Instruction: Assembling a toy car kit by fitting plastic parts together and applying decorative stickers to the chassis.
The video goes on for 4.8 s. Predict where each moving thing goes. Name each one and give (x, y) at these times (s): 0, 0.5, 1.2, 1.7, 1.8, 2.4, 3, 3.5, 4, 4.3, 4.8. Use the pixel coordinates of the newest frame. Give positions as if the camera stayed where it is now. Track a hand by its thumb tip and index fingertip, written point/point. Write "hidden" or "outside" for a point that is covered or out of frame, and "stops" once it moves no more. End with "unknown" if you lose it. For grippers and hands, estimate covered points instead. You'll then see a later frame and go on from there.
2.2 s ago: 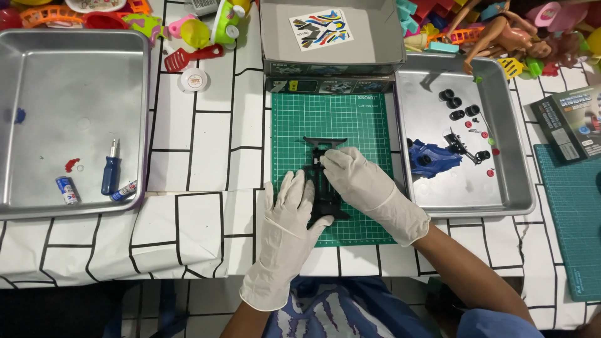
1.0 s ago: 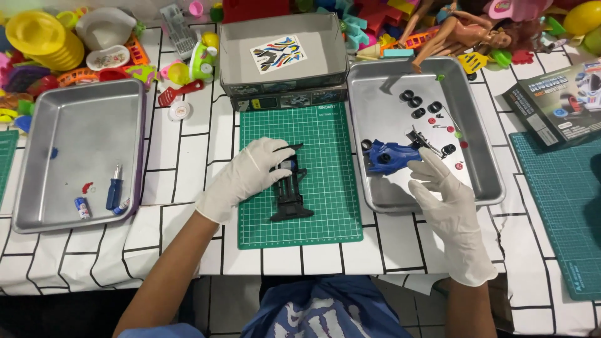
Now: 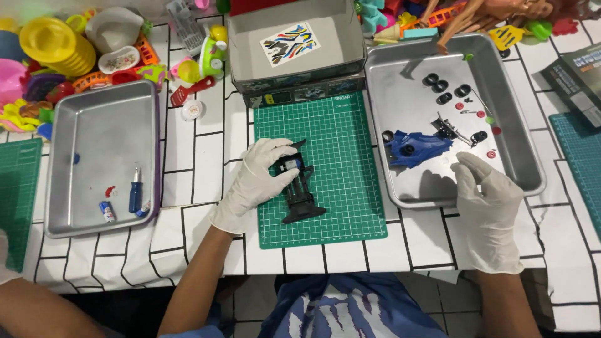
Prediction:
black slotted plastic clip: (441, 126) (441, 126) (441, 126) (441, 126) (441, 126) (441, 126) (457, 127) (470, 128) (441, 125) stops
black toy wheel: (479, 137) hidden hidden hidden hidden hidden hidden hidden (477, 135) (486, 167) (486, 167)
left hand: (296, 171)/(296, 153) (302, 175)/(303, 154) (299, 172)/(295, 148) (265, 145)/(278, 135) (268, 143)/(276, 132) (273, 146)/(282, 137) (275, 149)/(283, 138) (277, 149)/(285, 138) stops
right hand: (459, 165)/(462, 156) (468, 159)/(467, 144) (476, 115)/(470, 107) (478, 118)/(478, 115) (482, 112)/(482, 100) (464, 123)/(459, 112) (444, 142)/(447, 128) (484, 144)/(479, 126) (485, 141)/(482, 118) (473, 137)/(470, 118) (468, 126)/(463, 106)

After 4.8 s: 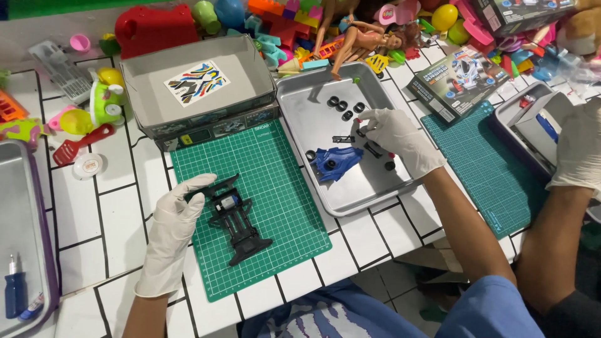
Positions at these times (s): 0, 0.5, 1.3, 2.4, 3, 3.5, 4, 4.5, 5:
small metal contact piece: hidden (371, 119) (341, 150) (249, 215) (245, 229) stops
left hand: (206, 191)/(211, 179) (208, 193)/(212, 181) (202, 193)/(209, 178) (246, 219)/(244, 217) (243, 234)/(240, 237) (243, 236)/(240, 241) (242, 242)/(243, 243) stops
right hand: (368, 135)/(360, 119) (373, 127)/(369, 113) (343, 158)/(342, 151) (260, 215)/(252, 211) (256, 228)/(242, 221) (262, 230)/(246, 226) (266, 227)/(251, 225) (265, 223)/(252, 224) (266, 224)/(255, 229)

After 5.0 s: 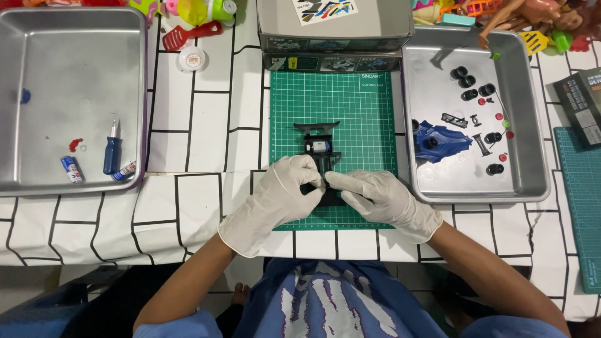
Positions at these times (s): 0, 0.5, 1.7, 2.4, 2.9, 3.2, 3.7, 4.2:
left hand: (319, 189)/(317, 192) (316, 189)/(317, 193) (314, 191)/(317, 184) (325, 179)/(303, 189) (324, 185)/(302, 194) (321, 185)/(308, 190) (320, 189)/(314, 189) (317, 195)/(318, 191)
right hand: (344, 181)/(331, 181) (343, 184)/(332, 186) (336, 192)/(321, 168) (334, 181)/(325, 166) (331, 176)/(326, 166) (341, 185)/(333, 171) (343, 188)/(334, 177) (345, 194)/(336, 185)

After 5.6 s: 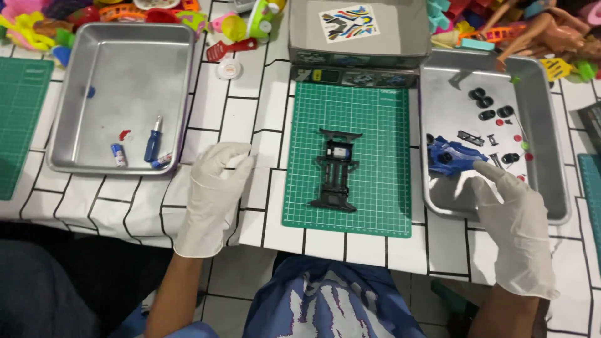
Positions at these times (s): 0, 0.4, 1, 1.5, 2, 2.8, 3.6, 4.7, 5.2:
blue and white AA battery: (161, 161) (161, 161) (161, 161) (163, 145) (371, 183) (360, 169) (342, 177) stops
left hand: (250, 159)/(249, 150) (143, 143)/(140, 138) (165, 158)/(160, 153) (163, 148)/(164, 149) (376, 189)/(376, 176) (335, 216)/(315, 182) (339, 213)/(320, 186) (332, 215)/(317, 186) (173, 143)/(171, 142)
right hand: (480, 182)/(475, 165) (476, 179)/(470, 167) (486, 179)/(477, 168) (486, 177)/(479, 165) (387, 187)/(389, 164) (365, 161)/(366, 154) (344, 168)/(343, 160) (363, 177)/(356, 153) (380, 184)/(372, 165)

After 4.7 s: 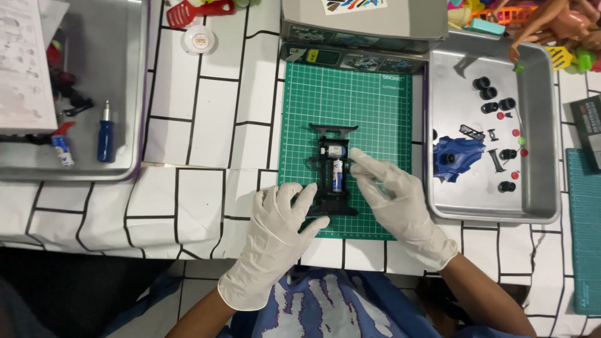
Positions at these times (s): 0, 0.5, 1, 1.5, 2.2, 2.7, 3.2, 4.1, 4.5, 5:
blue and white AA battery: (62, 148) (62, 149) (63, 149) (180, 173) (350, 214) (353, 214) (375, 186) hidden hidden (329, 179)
left hand: (326, 218)/(310, 187) (130, 141)/(127, 140) (79, 123)/(71, 123) (192, 180)/(180, 167) (343, 222)/(340, 207) (356, 231)/(346, 231) (339, 224)/(311, 181) (325, 215)/(312, 189) (324, 215)/(313, 186) (325, 225)/(316, 190)
right hand: (362, 178)/(357, 153) (378, 184)/(372, 165) (376, 190)/(374, 169) (388, 190)/(382, 168) (363, 219)/(364, 215) (356, 212)/(351, 195) (366, 194)/(366, 174) (345, 200)/(335, 189) (331, 188)/(324, 180) (337, 196)/(328, 187)

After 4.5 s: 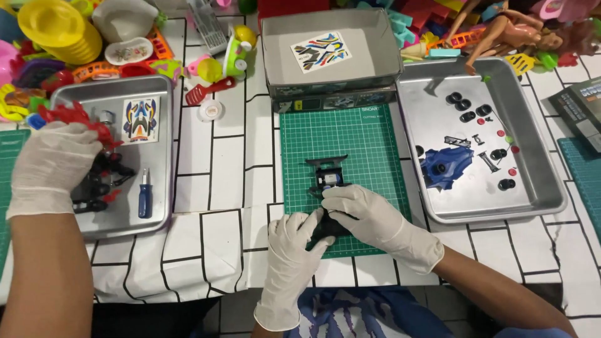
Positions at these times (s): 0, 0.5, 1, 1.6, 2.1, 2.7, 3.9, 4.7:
blue and white AA battery: (337, 198) (337, 199) (337, 200) (326, 188) (333, 197) (331, 192) stops
blue and white AA battery: hidden (327, 203) (328, 201) (326, 196) (340, 201) (339, 193) (334, 190) (335, 188)
left hand: (332, 237)/(317, 212) (334, 246)/(320, 215) (319, 185)/(350, 177) (321, 203)/(303, 179) (320, 189)/(308, 197) (330, 176)/(328, 182) (322, 173)/(320, 179) (324, 172)/(323, 180)
right hand: (332, 211)/(324, 204) (336, 217)/(327, 209) (349, 240)/(350, 219) (358, 214)/(355, 197) (364, 185)/(359, 171) (352, 174)/(348, 155) (337, 188)/(332, 167) (333, 189)/(333, 173)

